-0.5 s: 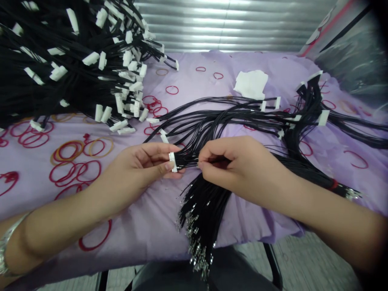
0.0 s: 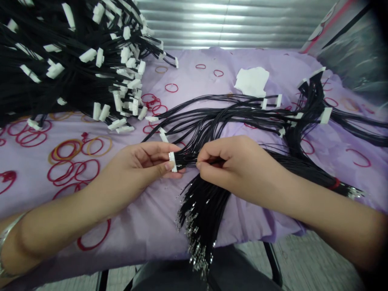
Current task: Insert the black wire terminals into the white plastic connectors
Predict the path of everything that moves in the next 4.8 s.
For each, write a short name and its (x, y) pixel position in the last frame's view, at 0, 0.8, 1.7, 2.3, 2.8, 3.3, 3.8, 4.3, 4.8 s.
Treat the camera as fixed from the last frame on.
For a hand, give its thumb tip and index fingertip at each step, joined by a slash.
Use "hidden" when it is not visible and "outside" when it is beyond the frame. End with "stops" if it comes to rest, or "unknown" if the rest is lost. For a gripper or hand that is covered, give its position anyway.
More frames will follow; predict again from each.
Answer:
single black wire with metal terminal: (191, 165) (192, 166) (192, 169) (190, 166) (189, 166) (183, 168) stops
right hand: (205, 166)/(208, 177) (206, 167)/(208, 177) (206, 170)/(209, 180) (203, 166)/(203, 175) (201, 165)/(201, 173) (192, 166)/(193, 170) (190, 167)/(192, 171) (192, 166)/(193, 172) (190, 164)/(190, 170)

